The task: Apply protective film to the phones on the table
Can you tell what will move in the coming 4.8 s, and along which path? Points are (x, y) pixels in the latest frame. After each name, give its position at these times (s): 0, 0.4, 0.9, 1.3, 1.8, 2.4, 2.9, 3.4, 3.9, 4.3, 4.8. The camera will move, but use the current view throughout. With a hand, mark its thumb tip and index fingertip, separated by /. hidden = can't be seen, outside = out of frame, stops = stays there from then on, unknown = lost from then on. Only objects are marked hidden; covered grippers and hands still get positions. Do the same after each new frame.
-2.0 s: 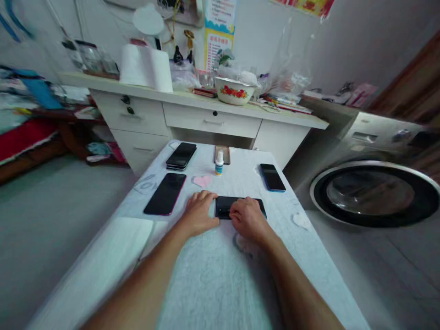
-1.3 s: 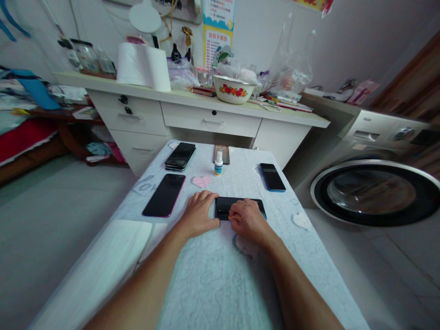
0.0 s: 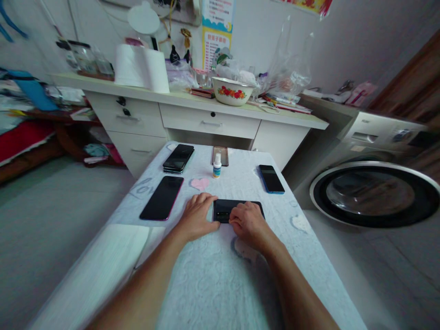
left hand: (216, 223)/(219, 200) (215, 222)/(218, 200) (216, 223)/(218, 200) (215, 223)/(218, 200) (216, 223)/(219, 200) (215, 222)/(218, 200) (220, 224)/(221, 198) (220, 224)/(220, 201) (220, 223)/(221, 199) (222, 224)/(222, 199) (224, 217)/(218, 209)
right hand: (235, 222)/(231, 224) (249, 221)/(246, 224) (266, 224)/(263, 227) (267, 222)/(264, 227) (244, 220)/(241, 225) (234, 214)/(232, 217) (233, 217)/(230, 218) (253, 210)/(249, 211) (259, 202)/(257, 205) (261, 202)/(259, 204) (264, 197)/(262, 200)

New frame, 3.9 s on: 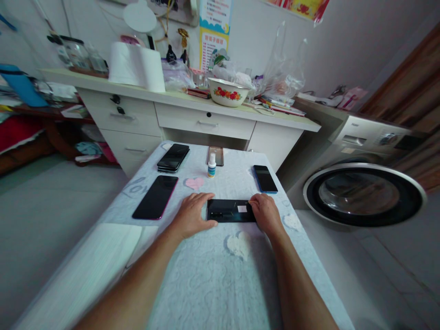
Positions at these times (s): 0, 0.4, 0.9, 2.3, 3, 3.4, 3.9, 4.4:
black smartphone with a white sticker on its back: (232, 211) (232, 211) (232, 207) (226, 199) (232, 201) (234, 200) (230, 201) (228, 200)
left hand: (214, 222)/(215, 198) (215, 223)/(215, 198) (217, 215)/(212, 208) (207, 198)/(210, 196) (209, 202)/(214, 202) (212, 204)/(216, 205) (212, 203)/(215, 203) (208, 201)/(211, 199)
right hand: (252, 201)/(250, 204) (254, 201)/(252, 204) (257, 197)/(255, 199) (243, 196)/(238, 192) (220, 204)/(212, 197) (220, 204)/(211, 199) (242, 199)/(234, 192) (253, 194)/(248, 189)

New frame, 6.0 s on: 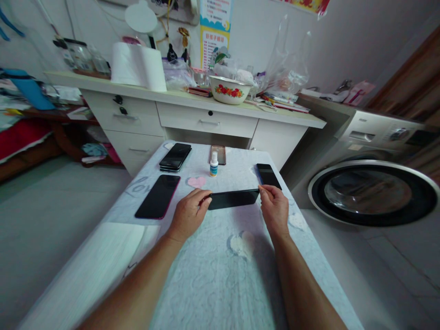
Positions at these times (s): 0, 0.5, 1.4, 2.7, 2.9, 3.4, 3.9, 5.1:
right hand: (263, 189)/(261, 187) (261, 198)/(257, 195) (263, 193)/(260, 190) (260, 200)/(254, 199) (262, 195)/(259, 191) (261, 194)/(259, 192) (262, 197)/(258, 193) (258, 200)/(254, 199)

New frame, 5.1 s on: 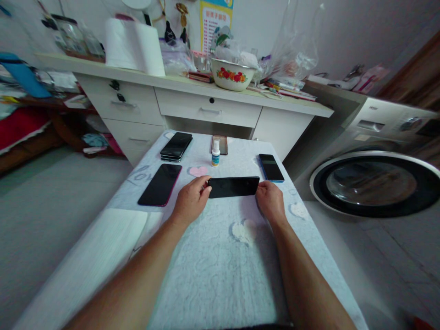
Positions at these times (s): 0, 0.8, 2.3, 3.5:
left hand: (209, 188)/(213, 180) (209, 188)/(212, 179) (211, 190)/(213, 186) (215, 193)/(219, 190)
right hand: (261, 189)/(256, 188) (261, 185)/(258, 184) (253, 184)/(247, 180) (233, 192)/(223, 186)

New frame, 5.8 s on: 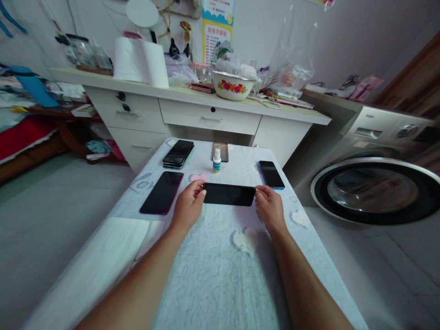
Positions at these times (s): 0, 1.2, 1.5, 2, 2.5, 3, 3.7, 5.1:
black smartphone with a white sticker on its back: (228, 194) (225, 203) stops
left hand: (205, 191)/(207, 183) (200, 195)/(204, 190) (201, 195)/(204, 191) (208, 218)/(208, 186) (209, 213)/(209, 186) (211, 211)/(211, 185) (215, 210)/(211, 185) (213, 210)/(214, 190)
right hand: (258, 192)/(254, 190) (253, 198)/(247, 197) (252, 196)/(245, 194) (247, 196)/(242, 197) (250, 204)/(245, 205) (248, 193)/(245, 195) (249, 196)/(245, 197) (248, 191)/(244, 193)

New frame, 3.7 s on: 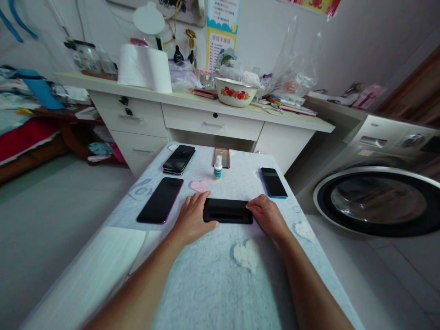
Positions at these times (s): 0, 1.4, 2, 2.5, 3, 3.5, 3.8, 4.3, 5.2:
right hand: (251, 207)/(247, 208) (250, 200)/(245, 202) (247, 204)/(242, 205) (248, 216)/(243, 219) (248, 220)/(245, 222) (248, 206)/(244, 208) (248, 202)/(245, 204) (242, 203)/(237, 204) (246, 201)/(241, 203)

